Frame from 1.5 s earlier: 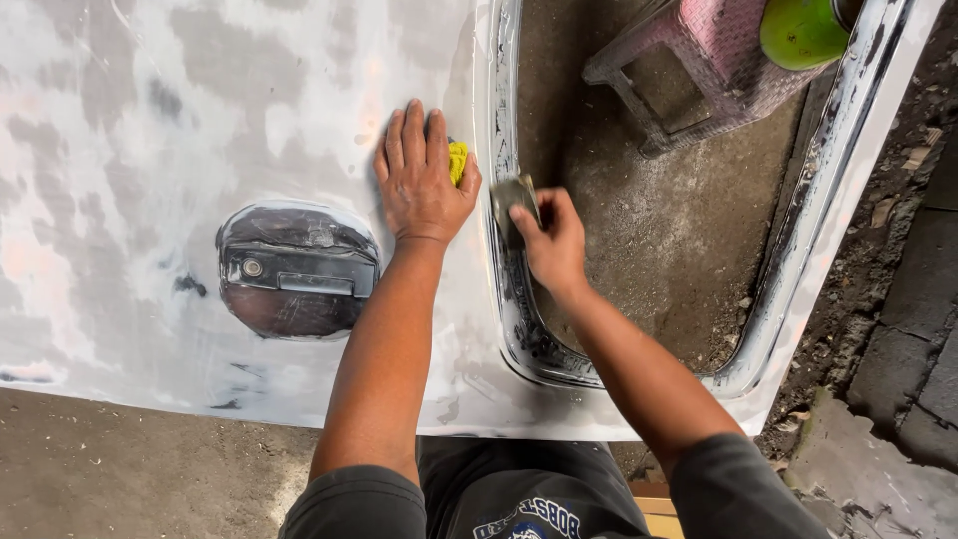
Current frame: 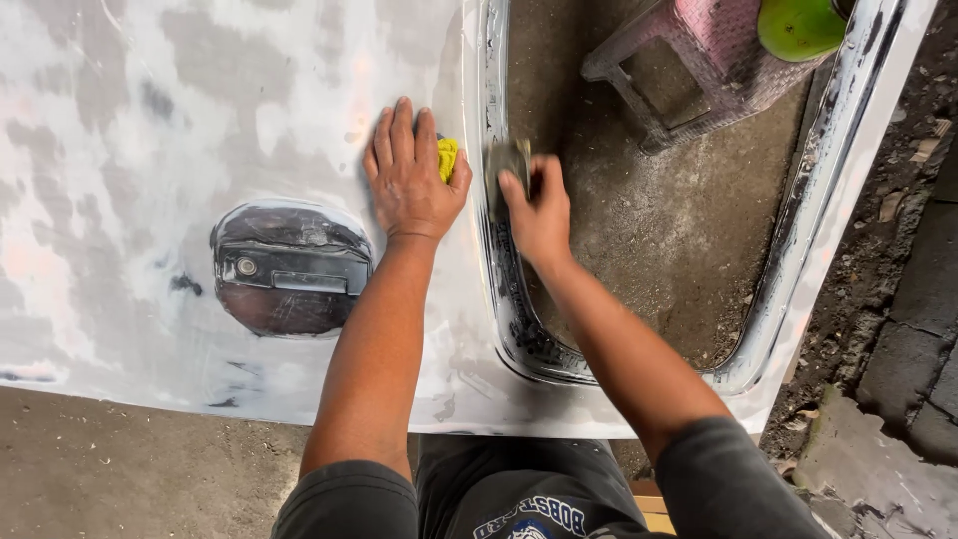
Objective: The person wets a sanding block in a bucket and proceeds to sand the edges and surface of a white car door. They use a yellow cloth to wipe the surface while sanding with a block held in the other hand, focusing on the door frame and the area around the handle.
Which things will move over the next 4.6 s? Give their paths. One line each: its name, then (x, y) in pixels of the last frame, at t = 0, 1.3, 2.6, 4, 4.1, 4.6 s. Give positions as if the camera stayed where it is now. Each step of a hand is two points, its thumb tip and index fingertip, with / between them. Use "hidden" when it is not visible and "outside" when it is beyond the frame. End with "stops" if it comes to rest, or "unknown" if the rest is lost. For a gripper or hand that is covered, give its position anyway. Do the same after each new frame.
dark sandpaper sanding block: (510, 168) (510, 215) (505, 147) (506, 94) (508, 158) (504, 125)
right hand: (503, 175)/(523, 170) (507, 207)/(521, 202) (504, 150)/(521, 149) (503, 101)/(525, 98) (505, 166)/(525, 162) (503, 131)/(521, 129)

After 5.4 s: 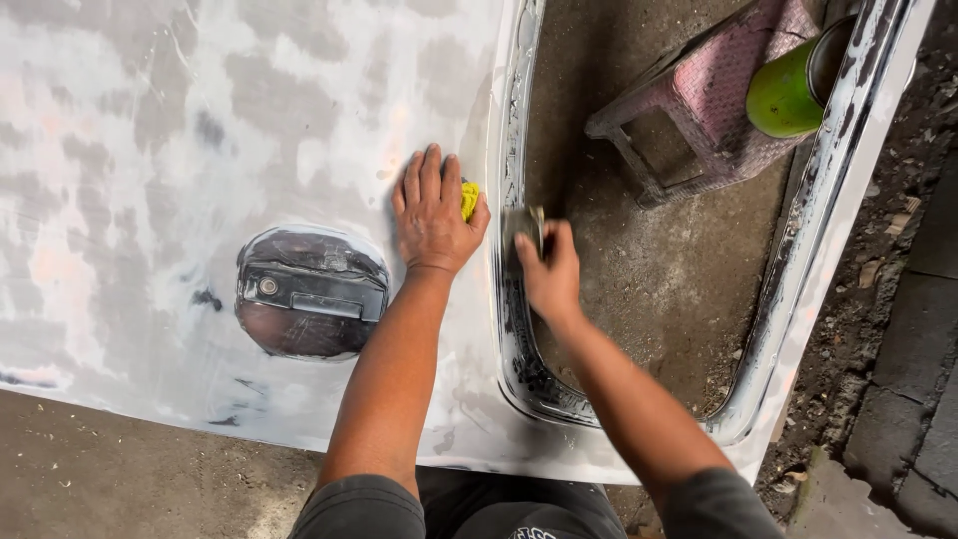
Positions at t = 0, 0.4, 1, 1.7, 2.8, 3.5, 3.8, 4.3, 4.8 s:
dark sandpaper sanding block: (524, 232) (530, 160) (524, 177) (518, 250) (542, 250) (517, 244) (518, 240) (512, 216) (519, 222)
right hand: (520, 238)/(539, 233) (526, 169)/(547, 169) (518, 182)/(538, 179) (516, 251)/(536, 250) (543, 255)/(558, 238) (502, 246)/(521, 221) (505, 232)/(516, 221) (503, 207)/(514, 202) (506, 212)/(520, 206)

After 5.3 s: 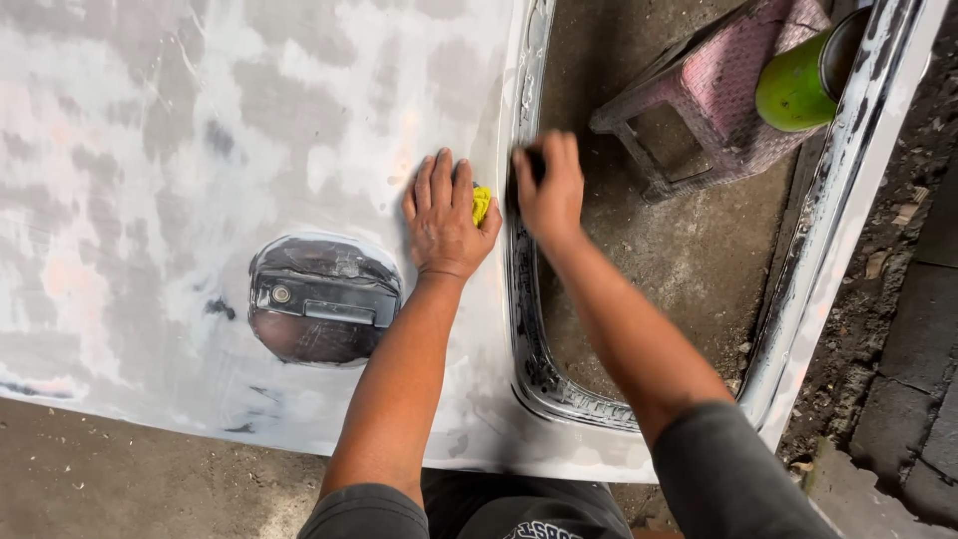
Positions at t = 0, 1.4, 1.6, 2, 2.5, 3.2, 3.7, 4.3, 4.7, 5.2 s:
yellow and grey cloth: (479, 204) (478, 202) (477, 202) (471, 197) (530, 357) (508, 412) (491, 370) (441, 352) (447, 354) (453, 343)
dark sandpaper sanding block: (533, 165) (529, 302) (524, 206) (531, 321) (546, 380) (606, 379) (600, 409) (569, 402) (547, 397) (547, 390)
left hand: (491, 203)/(462, 163) (489, 200)/(461, 162) (490, 200)/(462, 162) (480, 203)/(453, 173) (523, 370)/(524, 348) (537, 412)/(539, 391) (527, 370)/(526, 353) (455, 368)/(445, 345) (466, 354)/(442, 344) (471, 343)/(448, 332)
right hand: (519, 153)/(534, 148) (516, 284)/(528, 275) (515, 197)/(526, 190) (520, 314)/(529, 305) (539, 376)/(546, 367) (603, 384)/(616, 364) (598, 407)/(611, 395) (563, 405)/(576, 387) (543, 395)/(550, 380) (540, 391)/(546, 379)

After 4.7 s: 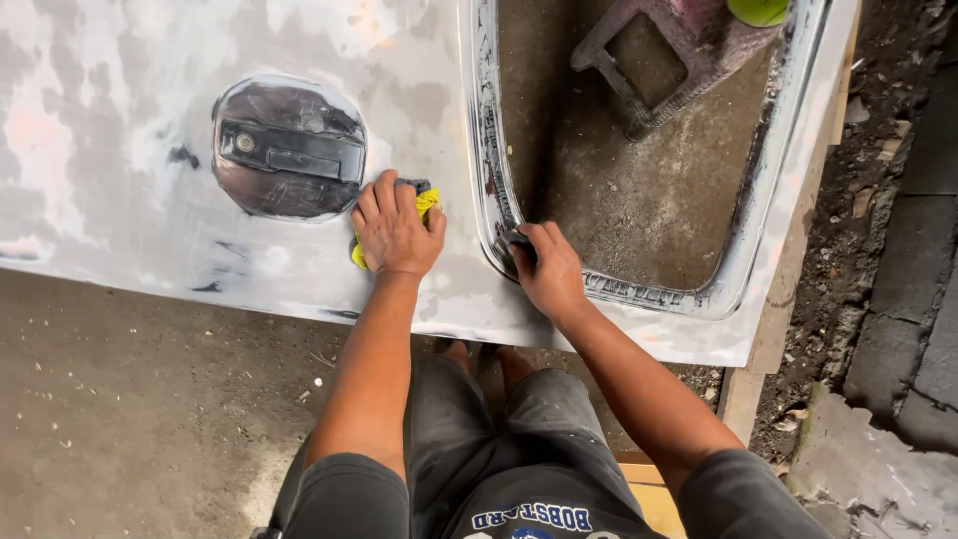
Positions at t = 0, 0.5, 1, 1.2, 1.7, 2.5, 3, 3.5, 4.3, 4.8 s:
yellow and grey cloth: (416, 207) (422, 196) (421, 185) (420, 186) (426, 187) (462, 207) (530, 297) (487, 258) (434, 188) (437, 190)
dark sandpaper sanding block: (518, 246) (518, 240) (509, 228) (499, 196) (507, 197) (539, 260) (597, 278) (607, 279) (525, 253) (520, 253)
left hand: (436, 208)/(411, 194) (441, 198)/(417, 183) (438, 188)/(414, 175) (436, 187)/(413, 175) (442, 192)/(419, 180) (485, 204)/(489, 178) (565, 303)/(564, 281) (528, 278)/(521, 263) (450, 203)/(433, 162) (457, 210)/(437, 162)
right hand: (514, 244)/(520, 227) (511, 242)/(516, 228) (508, 231)/(508, 215) (499, 202)/(504, 184) (504, 203)/(512, 190) (536, 262)/(541, 246) (586, 279)/(592, 265) (602, 277)/(611, 267) (518, 252)/(527, 237) (517, 252)/(524, 238)

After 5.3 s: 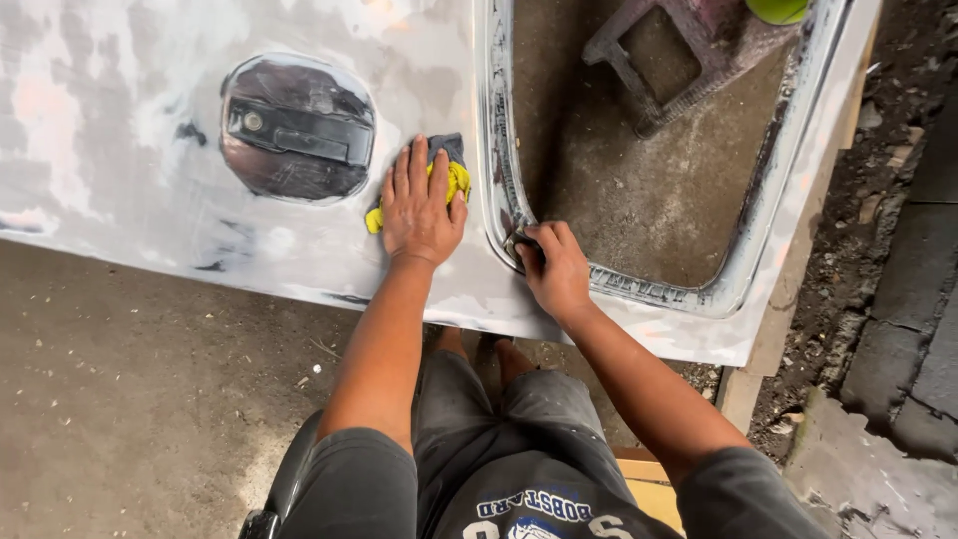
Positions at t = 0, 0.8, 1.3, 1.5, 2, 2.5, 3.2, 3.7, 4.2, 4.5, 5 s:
dark sandpaper sanding block: (525, 244) (510, 196) (510, 191) (517, 232) (518, 223) (510, 204) (508, 190) (515, 204) (515, 217) (503, 177) (512, 177)
right hand: (521, 244)/(528, 230) (507, 197)/(513, 184) (506, 192)/(504, 178) (514, 234)/(512, 222) (512, 227)/(509, 215) (516, 212)/(507, 205) (507, 199)/(504, 187) (513, 214)/(511, 203) (517, 224)/(513, 219) (505, 177)/(502, 166) (510, 182)/(507, 169)

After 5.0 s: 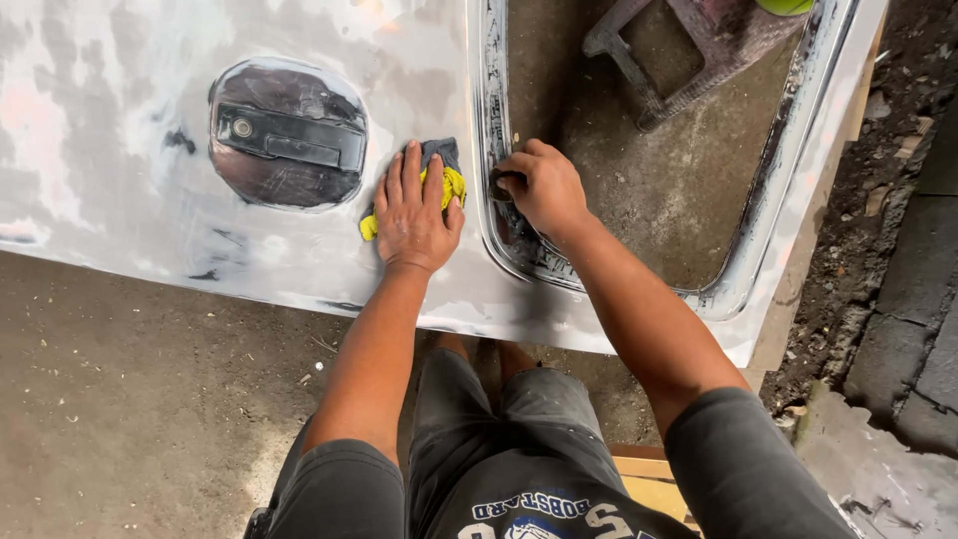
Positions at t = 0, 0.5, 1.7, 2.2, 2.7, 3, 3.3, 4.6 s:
dark sandpaper sanding block: (504, 181) (534, 249) (513, 218) (504, 233) (513, 243) (534, 258) (515, 254) (519, 256)
right hand: (503, 186)/(500, 174) (533, 257)/(534, 227) (511, 225)/(523, 205) (507, 240)/(507, 219) (514, 252)/(512, 233) (534, 268)/(535, 251) (520, 259)/(518, 240) (530, 269)/(525, 248)

